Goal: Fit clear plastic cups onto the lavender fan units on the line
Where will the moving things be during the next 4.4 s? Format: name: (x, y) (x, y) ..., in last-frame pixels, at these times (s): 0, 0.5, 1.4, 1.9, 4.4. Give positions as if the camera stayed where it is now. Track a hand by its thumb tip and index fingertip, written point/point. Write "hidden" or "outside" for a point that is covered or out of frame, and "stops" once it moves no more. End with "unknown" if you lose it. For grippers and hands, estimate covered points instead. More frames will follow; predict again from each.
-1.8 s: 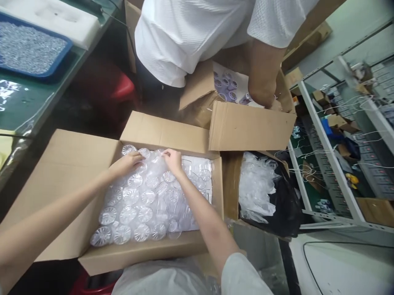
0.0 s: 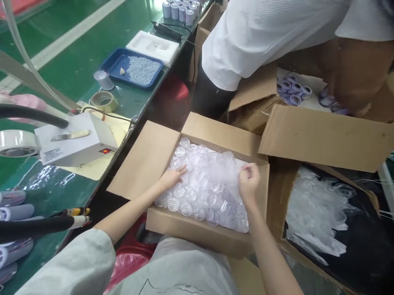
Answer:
bunch of thin translucent packing film: (215, 170) (189, 189) (201, 180) (184, 203) (167, 218)
left hand: (180, 180)/(188, 172) (186, 179)/(186, 178) (190, 150)/(192, 157) (177, 199)/(176, 196) (151, 205)/(155, 205)
right hand: (239, 172)/(232, 171) (192, 203)/(188, 202) (231, 184)/(229, 186) (200, 212)/(195, 207) (170, 174)/(174, 166)

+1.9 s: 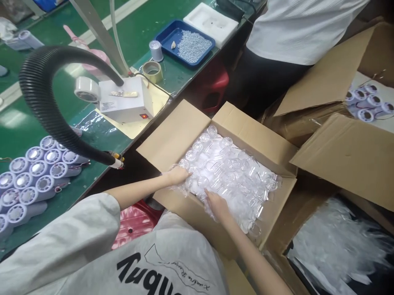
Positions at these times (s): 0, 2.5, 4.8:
bunch of thin translucent packing film: (196, 185) (180, 190) (195, 170)
left hand: (191, 179)/(191, 176) (169, 174)/(171, 176) (192, 159)/(191, 161)
right hand: (209, 199)/(204, 192) (192, 153)/(198, 148) (210, 131)/(213, 134)

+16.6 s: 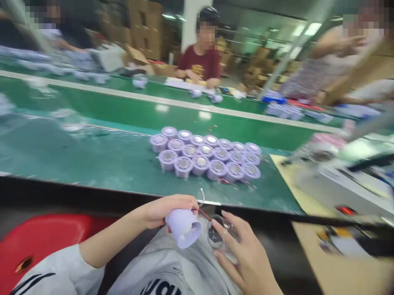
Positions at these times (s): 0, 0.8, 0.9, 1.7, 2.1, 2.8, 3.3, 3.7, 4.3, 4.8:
lavender fan unit with wires: (183, 227) (241, 239) (241, 240) (250, 247) (252, 254) (252, 257) (253, 259) (252, 251) (252, 257) (247, 246)
clear plastic cup: (219, 233) (253, 250) (254, 251) (253, 255) (256, 260) (255, 263) (255, 265) (253, 255) (252, 261) (245, 249)
left hand: (196, 206)/(195, 214) (242, 273)/(252, 234) (241, 269)/(251, 234) (241, 263)/(251, 225) (238, 277)/(257, 235) (237, 278)/(259, 240) (236, 278)/(264, 247) (243, 268)/(253, 234) (236, 275)/(255, 235) (242, 237)/(245, 235)
right hand: (220, 251)/(213, 227) (246, 254)/(255, 263) (250, 254)/(254, 263) (252, 273)/(256, 249) (259, 275)/(258, 248) (271, 258)/(256, 250) (266, 242)/(248, 262) (280, 268)/(249, 236) (254, 284)/(255, 244) (254, 272)/(250, 236)

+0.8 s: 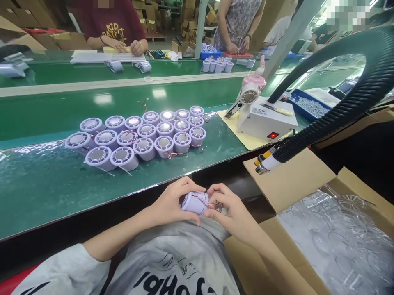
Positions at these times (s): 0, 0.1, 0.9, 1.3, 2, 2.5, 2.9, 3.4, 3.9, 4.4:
lavender fan unit with wires: (195, 202) (195, 202) (200, 205) (200, 211) (201, 214) (202, 215) (200, 209) (200, 214) (195, 207) (199, 210)
clear plastic cup: (211, 203) (211, 203) (209, 207) (210, 212) (209, 214) (210, 215) (207, 209) (206, 214) (200, 208) (203, 210)
left hand: (202, 227)/(206, 192) (202, 225)/(206, 191) (195, 223)/(203, 185) (195, 235)/(206, 191) (194, 237)/(207, 195) (194, 237)/(208, 200) (196, 227)/(203, 192) (192, 236)/(204, 192) (189, 202)/(200, 196) (193, 234)/(197, 193)
right hand: (204, 210)/(212, 213) (206, 208)/(211, 213) (210, 223)/(209, 202) (211, 223)/(209, 201) (216, 205)/(210, 203) (215, 193)/(206, 216) (222, 209)/(205, 194) (208, 232)/(204, 201) (206, 224)/(203, 194) (214, 220)/(208, 196)

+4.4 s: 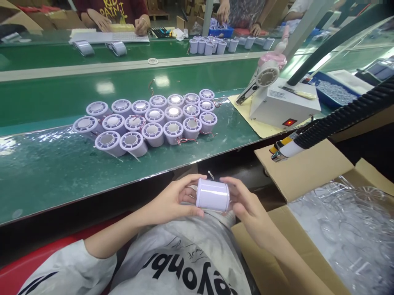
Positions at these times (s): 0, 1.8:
lavender fan unit with wires: (212, 195) (163, 72)
clear plastic cup: (215, 196) (161, 73)
left hand: (207, 218)/(209, 179) (122, 53)/(119, 52)

